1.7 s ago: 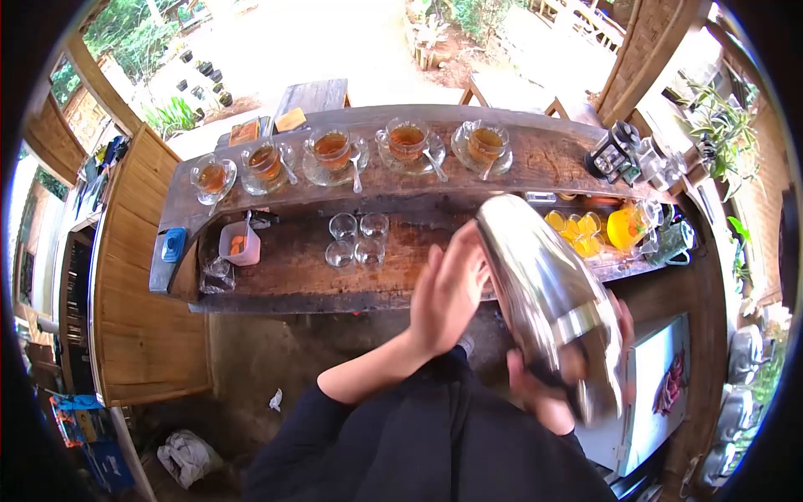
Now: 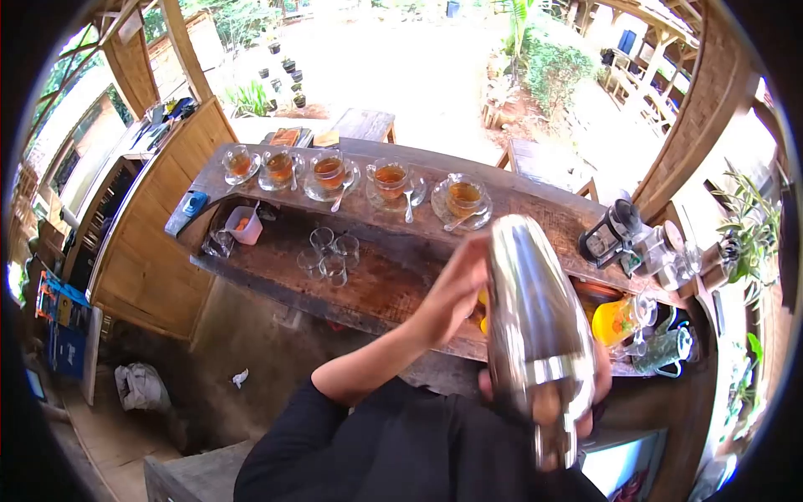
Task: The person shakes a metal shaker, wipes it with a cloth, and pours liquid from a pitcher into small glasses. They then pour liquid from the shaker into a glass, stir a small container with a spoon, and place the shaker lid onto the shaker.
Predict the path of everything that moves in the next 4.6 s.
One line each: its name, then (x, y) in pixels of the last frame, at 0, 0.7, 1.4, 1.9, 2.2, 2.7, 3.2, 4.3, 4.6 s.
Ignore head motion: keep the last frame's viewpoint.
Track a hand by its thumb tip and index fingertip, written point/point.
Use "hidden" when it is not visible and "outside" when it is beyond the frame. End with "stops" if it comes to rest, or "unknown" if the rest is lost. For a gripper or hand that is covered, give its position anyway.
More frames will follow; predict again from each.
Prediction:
metal cocktail shaker: (537, 326) (527, 288) (519, 308) (517, 361) (479, 357) (424, 301) (407, 293) stops
small metal shaker cap: (555, 443) (559, 344) (558, 348) (534, 460) (504, 445) (433, 295) (409, 281) stops
left hand: (484, 273)/(497, 233) (482, 265)/(497, 242) (468, 303)/(483, 282) (456, 312)/(491, 289) (410, 303)/(447, 289) (389, 315)/(402, 311) (362, 312)/(379, 310) (552, 483)/(550, 488) outside
right hand: (490, 374)/(585, 424) (498, 339)/(602, 334) (501, 354)/(582, 339) (509, 388)/(557, 416) (481, 379)/(520, 384) (412, 316)/(445, 282) (388, 308)/(424, 271) outside outside

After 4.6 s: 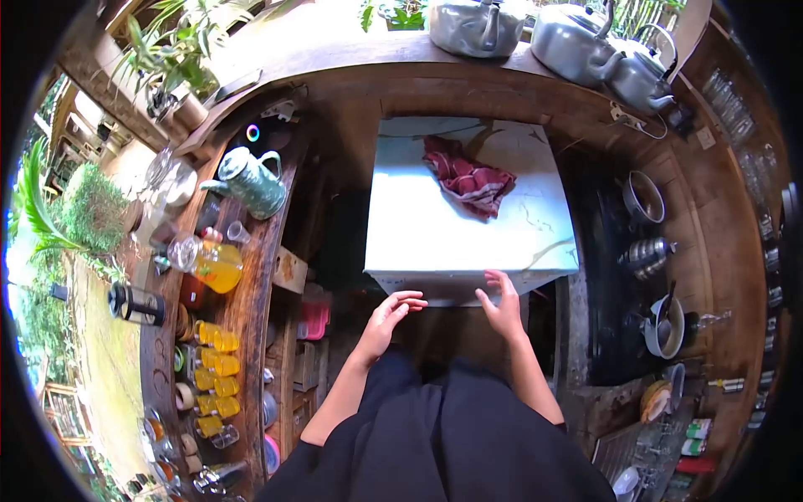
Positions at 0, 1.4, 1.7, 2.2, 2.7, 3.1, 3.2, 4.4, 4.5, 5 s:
metal cocktail shaker: (218, 477) (218, 477) (218, 477) (218, 477) (218, 477) (214, 476) (216, 475) (241, 460) (235, 464) (241, 460)
small metal shaker cap: (199, 483) (199, 483) (199, 483) (199, 483) (199, 483) (199, 482) (202, 480) (227, 465) (218, 469) (225, 464)
red striped cloth: (468, 177) (367, 296) (328, 428) (286, 471) (242, 482) (234, 482) (236, 479) (255, 475) (251, 476) (253, 460)
left hand: (406, 306)/(419, 295) (323, 348)/(316, 331) (302, 466)/(298, 440) outside outside (213, 501)/(207, 500) (213, 497)/(208, 497) (221, 487)/(220, 469) (217, 490)/(215, 475) (231, 485)/(219, 475)
right hand: (479, 292)/(488, 272) (328, 296)/(320, 294) (273, 460)/(264, 460) (240, 468)/(237, 467) (207, 471)/(186, 460) (199, 475)/(188, 468) (198, 475)/(189, 469) (227, 458)/(226, 450) (215, 462)/(215, 454) (246, 481)/(223, 461)

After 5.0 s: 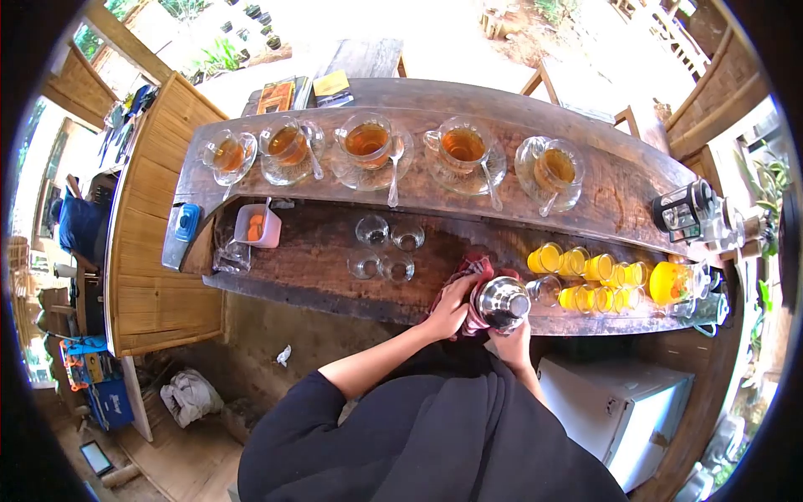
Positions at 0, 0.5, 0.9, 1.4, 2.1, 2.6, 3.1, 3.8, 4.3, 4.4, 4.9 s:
metal cocktail shaker: (499, 304) (493, 301) (499, 295) (501, 293) (483, 285) (493, 290) (495, 291) (496, 297) (495, 296) (496, 290) (506, 280)
small metal shaker cap: (517, 305) (504, 301) (510, 293) (524, 292) (491, 282) (515, 296) (514, 300) (511, 302) hidden hidden hidden
red striped cloth: (467, 289) (469, 294) (460, 292) (450, 292) (443, 291) (446, 305) (453, 326) (467, 341) (464, 337) stops
left hand: (470, 299)/(479, 274) (462, 306)/(472, 273) (472, 296)/(480, 269) (470, 289)/(480, 270) (489, 308)/(459, 264) (503, 314)/(473, 272) (523, 310)/(475, 280) (484, 319)/(477, 311) (520, 310)/(484, 286) (521, 302)/(487, 277) (529, 292)/(505, 265)
right hand: (489, 329)/(510, 291) (488, 329)/(523, 285) (487, 321)/(518, 276) (478, 314)/(499, 279) (479, 309)/(484, 274) (496, 309)/(513, 278) (501, 293)/(516, 277) (499, 300)/(512, 285) (496, 297)/(508, 286) (497, 292)/(509, 281) (507, 281)/(512, 272)

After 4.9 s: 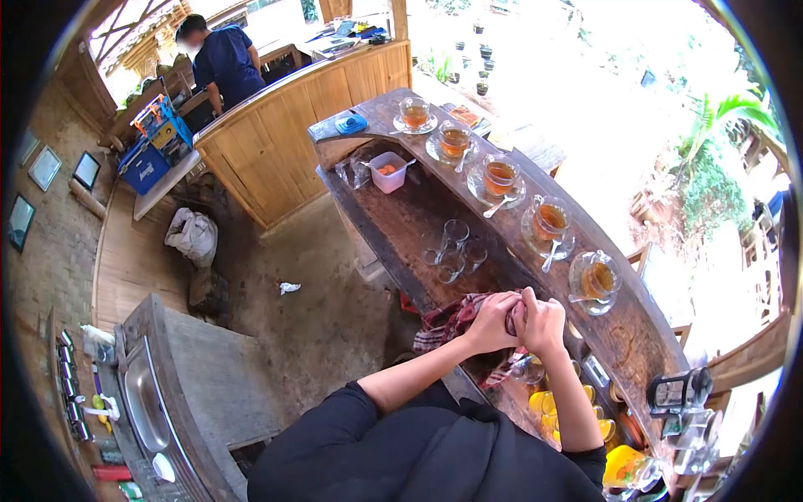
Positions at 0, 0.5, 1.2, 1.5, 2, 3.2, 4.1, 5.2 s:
metal cocktail shaker: (514, 321) (515, 315) (518, 316) (518, 315) (517, 322) (505, 326) (578, 402) (494, 488)
small metal shaker cap: hidden hidden (528, 308) (531, 304) (536, 303) (606, 327) stops
red striped cloth: (457, 326) (457, 323) (458, 325) (459, 324) (457, 322) (459, 325) (475, 335) (470, 370)
left hand: (524, 335)/(524, 300) (525, 334)/(533, 298) (525, 337)/(531, 302) (521, 336)/(526, 300) (520, 342)/(524, 306) (478, 305)/(494, 299) (489, 354)/(493, 330) (466, 391)/(488, 371)
right hand: (519, 304)/(526, 302) (522, 300)/(526, 297) (516, 310)/(534, 302) (528, 313)/(538, 298) (528, 316)/(539, 297) (500, 347)/(537, 325) (550, 408)/(582, 403) (463, 480)/(502, 490)

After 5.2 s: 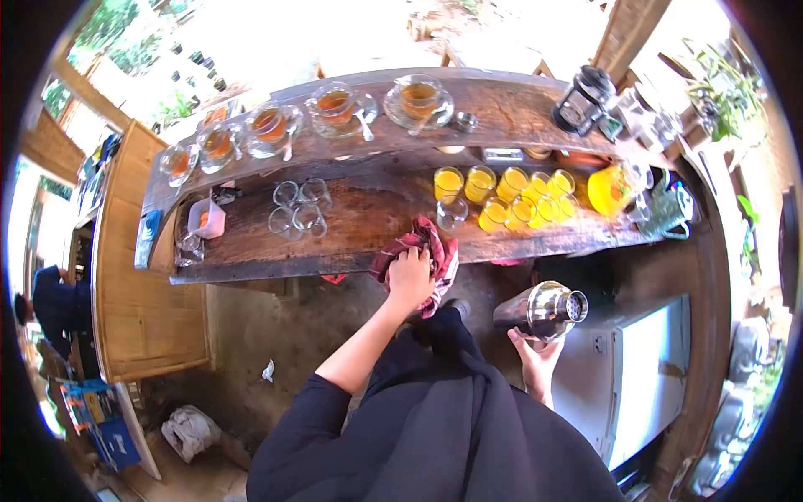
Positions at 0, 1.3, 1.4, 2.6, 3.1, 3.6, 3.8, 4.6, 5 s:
metal cocktail shaker: (540, 311) (654, 403) (654, 392) (552, 293) (544, 257) (549, 247) (553, 243) (551, 231) (543, 222)
red striped cloth: (420, 261) (631, 367) (624, 376) stops
small clear drinking glass: (450, 212) (450, 212) (450, 212) (461, 232) (480, 254) (481, 254) (478, 253) (476, 257) (469, 256)
left hand: (431, 278)/(425, 248) (648, 373)/(660, 350) (636, 358)/(641, 340) (476, 244)/(461, 218) (487, 270)/(483, 231) (487, 270)/(487, 229) (485, 267)/(485, 227) (483, 272)/(480, 233) (479, 272)/(476, 230)
right hand: (511, 335)/(548, 305) (641, 404)/(654, 403) (640, 395)/(656, 392) (530, 317)/(567, 283) (557, 283)/(571, 239) (570, 268)/(564, 227) (574, 264)/(563, 224) (576, 244)/(549, 215) (566, 234)/(537, 211)

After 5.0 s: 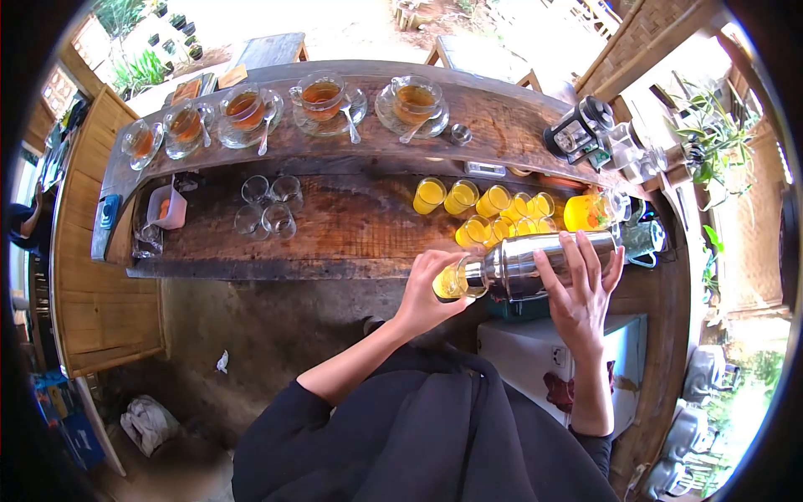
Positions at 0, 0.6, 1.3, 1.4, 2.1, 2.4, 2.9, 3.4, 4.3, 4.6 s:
metal cocktail shaker: (540, 265) (529, 265) (541, 263) (545, 265) (524, 269) (503, 279) (490, 279) (515, 277) (537, 109) (537, 111)
small clear drinking glass: (453, 281) (447, 281) (444, 274) (445, 274) (445, 274) (443, 265) (431, 235) (438, 229) (443, 222) (443, 222)
left hand: (461, 299)/(464, 257) (457, 300)/(459, 258) (454, 296)/(452, 255) (454, 295)/(452, 256) (457, 293)/(452, 252) (453, 286)/(443, 247) (439, 251)/(427, 220) (442, 251)/(422, 219) (428, 240)/(418, 227) (437, 222)/(428, 210)
right hand: (558, 277)/(537, 254) (546, 278)/(524, 254) (560, 276)/(544, 253) (566, 276)/(550, 253) (540, 288)/(541, 254) (478, 302)/(522, 266) (461, 307)/(498, 275) (487, 301)/(522, 271) (523, 130)/(547, 110) (523, 133)/(555, 113)

